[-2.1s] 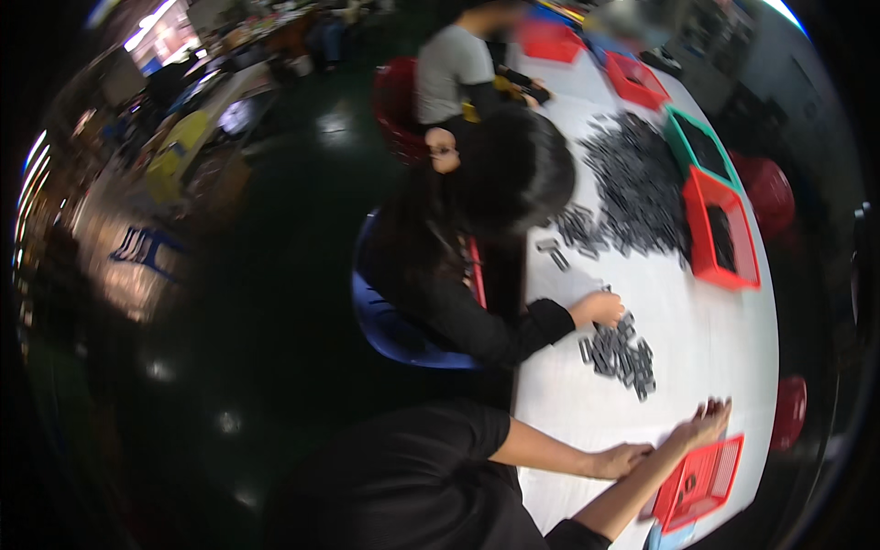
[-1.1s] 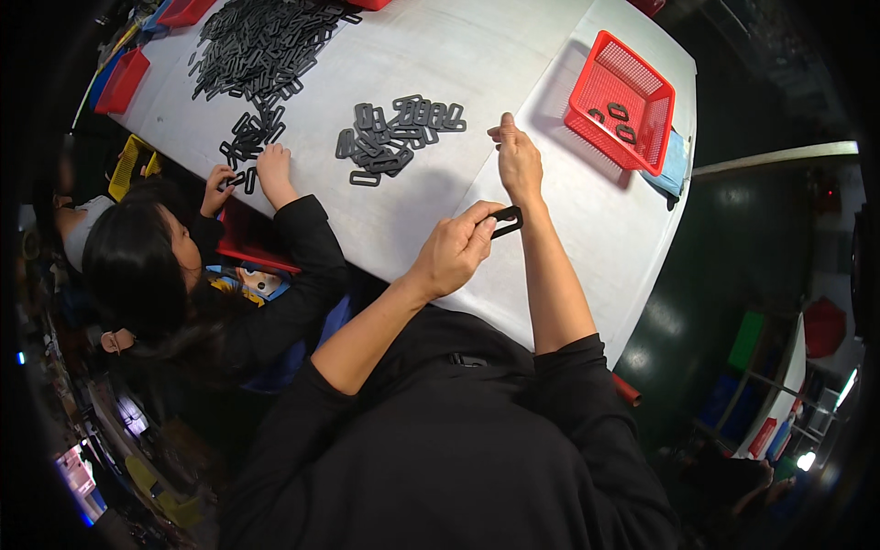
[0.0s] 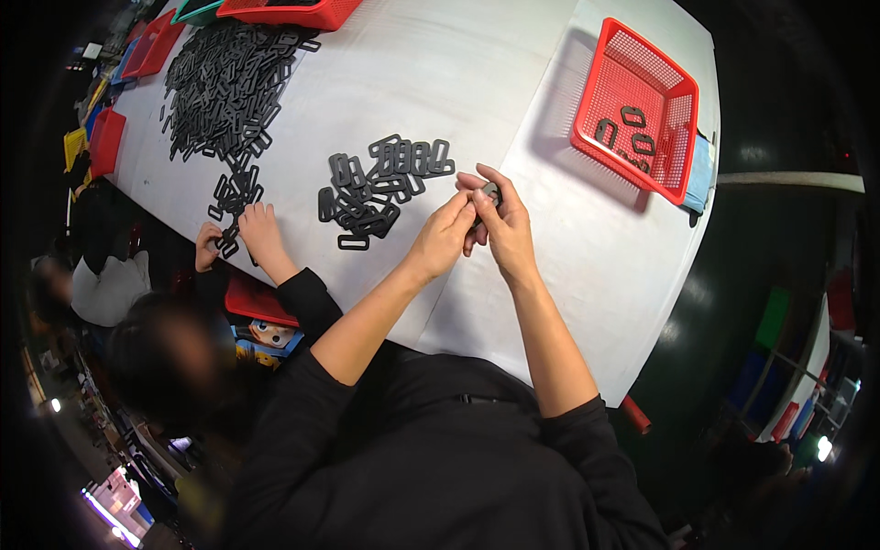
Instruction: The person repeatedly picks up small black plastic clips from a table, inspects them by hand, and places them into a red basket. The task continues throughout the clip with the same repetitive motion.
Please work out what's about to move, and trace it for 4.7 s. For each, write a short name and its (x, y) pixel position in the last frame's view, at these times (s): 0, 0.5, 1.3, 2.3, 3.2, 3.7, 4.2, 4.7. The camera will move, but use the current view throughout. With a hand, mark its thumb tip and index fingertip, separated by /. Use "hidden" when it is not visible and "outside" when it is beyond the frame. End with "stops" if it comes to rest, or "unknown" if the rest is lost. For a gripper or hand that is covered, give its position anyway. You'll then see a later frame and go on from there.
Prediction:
black plastic clip: (487, 197) (481, 193) (500, 227) (496, 232) (499, 285) (509, 307) (508, 293) (406, 119)
left hand: (474, 202)/(488, 203) (467, 204)/(487, 189) (475, 223)/(489, 202) (498, 231)/(502, 238) (488, 282)/(493, 288) (505, 309)/(499, 312) (502, 295)/(498, 303) (392, 116)/(406, 124)
right hand: (496, 184)/(481, 177) (541, 167)/(479, 177) (554, 200)/(492, 194) (577, 191)/(513, 188) (543, 276)/(508, 266) (532, 280)/(516, 306) (533, 281)/(508, 289) (533, 226)/(509, 236)

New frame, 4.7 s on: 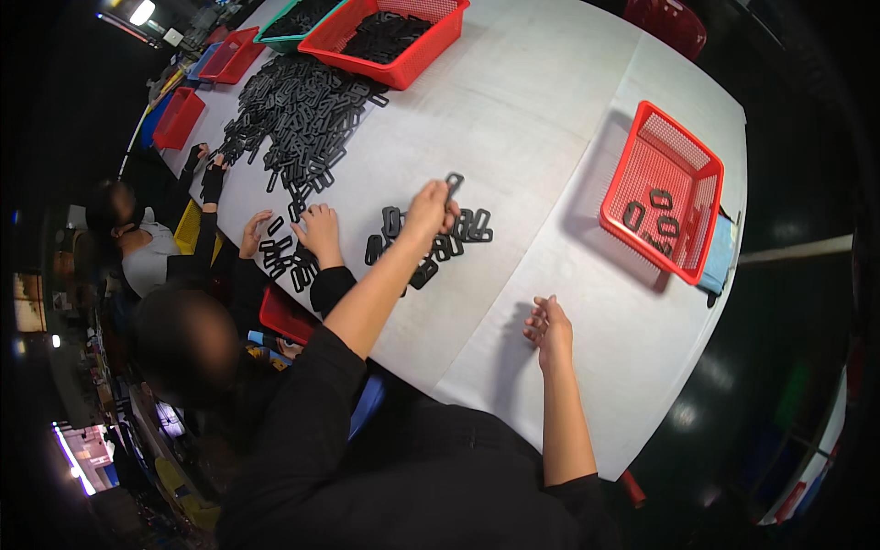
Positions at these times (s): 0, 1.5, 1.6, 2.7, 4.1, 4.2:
black plastic clip: hidden (515, 342) (515, 350) hidden (540, 385) (538, 383)
left hand: (441, 182)/(453, 191) (508, 329)/(519, 315) (507, 338)/(519, 323) (636, 435)/(627, 437) (542, 355)/(545, 380) (540, 353)/(542, 379)
right hand: (554, 296)/(532, 305) (553, 356)/(544, 348) (553, 363)/(544, 355) (667, 424)/(656, 414) (539, 413)/(555, 400) (537, 403)/(548, 396)

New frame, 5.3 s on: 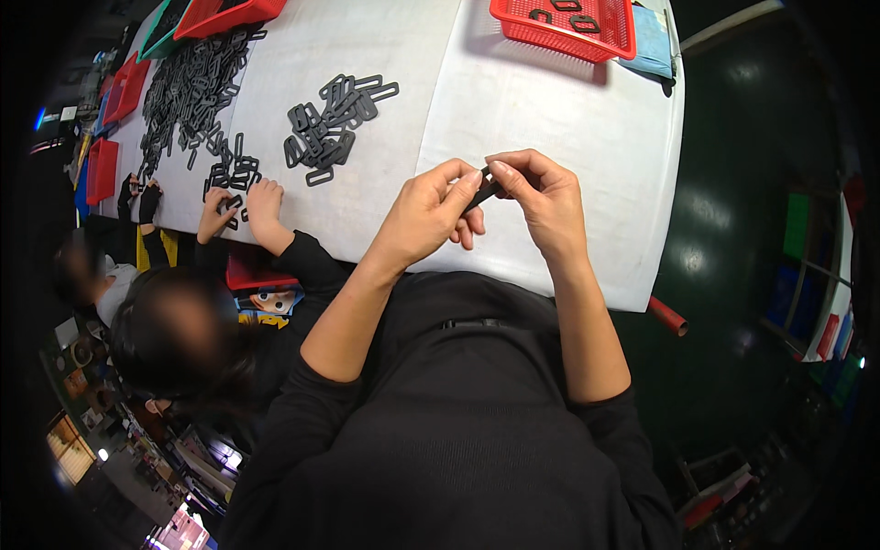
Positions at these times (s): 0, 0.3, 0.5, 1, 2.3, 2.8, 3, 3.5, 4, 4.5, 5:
black plastic clip: (481, 188) (477, 185) (474, 183) hidden (486, 185) (490, 177) (489, 177) (489, 178) (461, 134) (459, 144) (381, 169)
left hand: (472, 174)/(483, 191) (483, 176)/(497, 174) (467, 179)/(473, 173) (502, 200)/(512, 194) (469, 182)/(494, 181) (476, 180)/(495, 172) (463, 169)/(498, 169) (479, 183)/(494, 184) (427, 123)/(445, 138) (437, 137)/(438, 138) (313, 122)/(355, 94)
right hand: (506, 156)/(495, 160) (493, 93)/(483, 92) (475, 86)/(470, 92) (525, 0)/outside (556, 47)/(524, 57) (510, 122)/(468, 158) (528, 115)/(469, 153) (500, 136)/(473, 156) (469, 140)/(468, 142) (459, 147)/(457, 158) (421, 195)/(390, 165)

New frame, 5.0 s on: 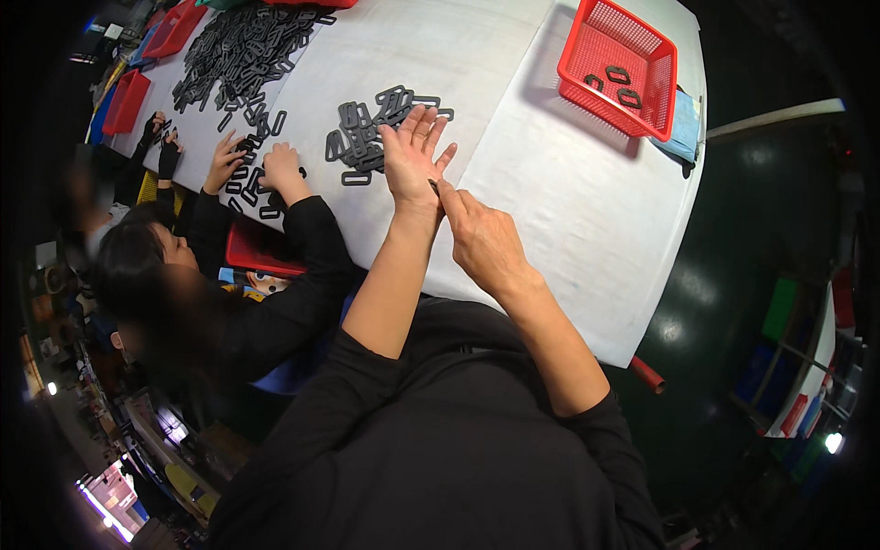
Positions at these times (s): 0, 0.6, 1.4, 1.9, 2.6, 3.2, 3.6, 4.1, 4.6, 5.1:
black plastic clip: (436, 188) (425, 184) (427, 211) (489, 190) (416, 158) (464, 216) (435, 188) hidden hidden hidden
left hand: (382, 124)/(425, 110) (341, 128)/(371, 95) (381, 113)/(386, 110) (428, 139)/(416, 137) (426, 166)/(427, 157) (454, 213)/(454, 213) (439, 201)/(437, 194) (342, 213)/(355, 212) (326, 220)/(338, 216) (357, 248)/(363, 243)
right hand: (466, 222)/(445, 186) (439, 218)/(431, 186) (451, 224)/(437, 205) (487, 189)/(485, 192) (483, 108)/(487, 96) (449, 111)/(430, 101) (449, 136)/(445, 130) (295, 147)/(304, 132) (280, 175)/(283, 162) (310, 188)/(306, 175)

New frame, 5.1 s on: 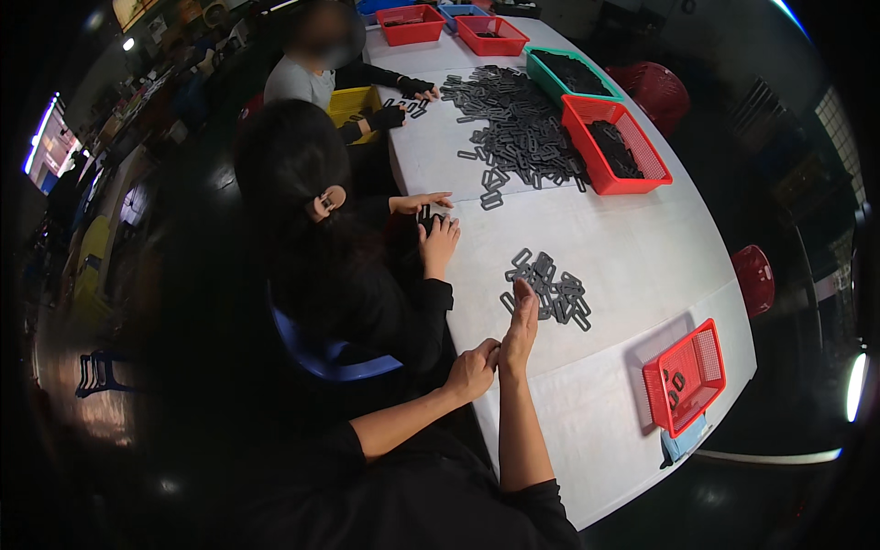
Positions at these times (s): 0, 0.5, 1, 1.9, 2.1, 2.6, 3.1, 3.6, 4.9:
black plastic clip: hidden hidden hidden hidden hidden (526, 319) (518, 306) (518, 305) (518, 295)
left hand: (496, 349)/(495, 349) (484, 325)/(483, 326) (496, 304)/(497, 308) (505, 299)/(504, 302) (505, 303)/(505, 308) (524, 316)/(524, 315) (515, 309)/(515, 310) (516, 308)/(514, 308) (516, 302)/(513, 298)
right hand: (527, 298)/(519, 282) (511, 282)/(502, 264) (524, 262)/(515, 243) (537, 252)/(528, 241) (546, 251)/(535, 237) (567, 262)/(557, 248) (553, 249)/(545, 238) (546, 253)/(538, 241) (546, 266)/(542, 267)

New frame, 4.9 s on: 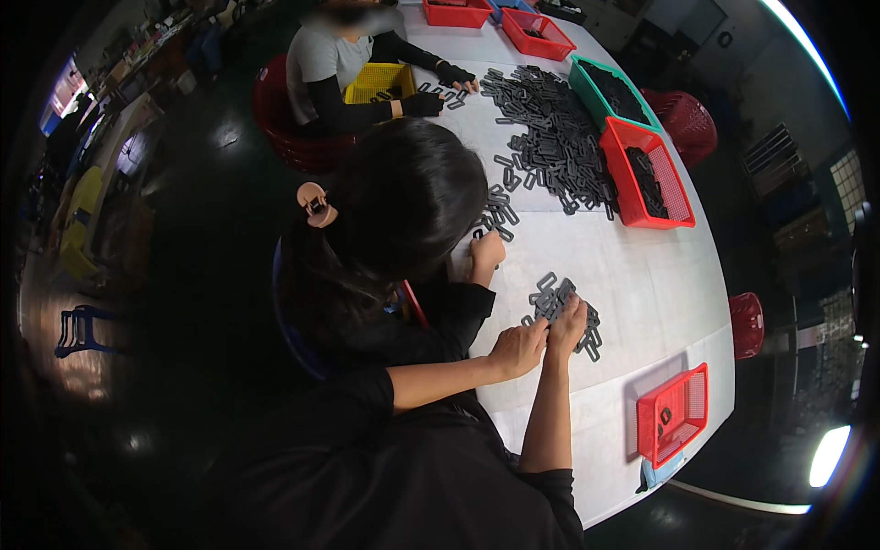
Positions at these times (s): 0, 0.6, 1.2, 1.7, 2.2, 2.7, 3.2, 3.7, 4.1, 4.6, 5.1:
black plastic clip: (546, 327) (516, 355) hidden hidden hidden hidden hidden hidden hidden hidden hidden
left hand: (544, 334)/(541, 329) (515, 369)/(509, 362) (428, 405)/(428, 394) (403, 411)/(409, 412) (367, 404)/(370, 407) (355, 448)/(360, 440) (352, 479)/(356, 474) (325, 496)/(329, 494) (281, 530)/(278, 523) (305, 522)/(305, 512) (401, 478)/(408, 471)
right hand: (574, 298)/(567, 296) (550, 324)/(546, 309) (399, 349)/(387, 336) (346, 400)/(345, 399) (301, 445)/(305, 442) (314, 492)/(316, 483) (320, 470)/(326, 474) (282, 497)/(295, 498) (234, 492)/(252, 502) (262, 528)/(268, 522) (380, 459)/(368, 443)

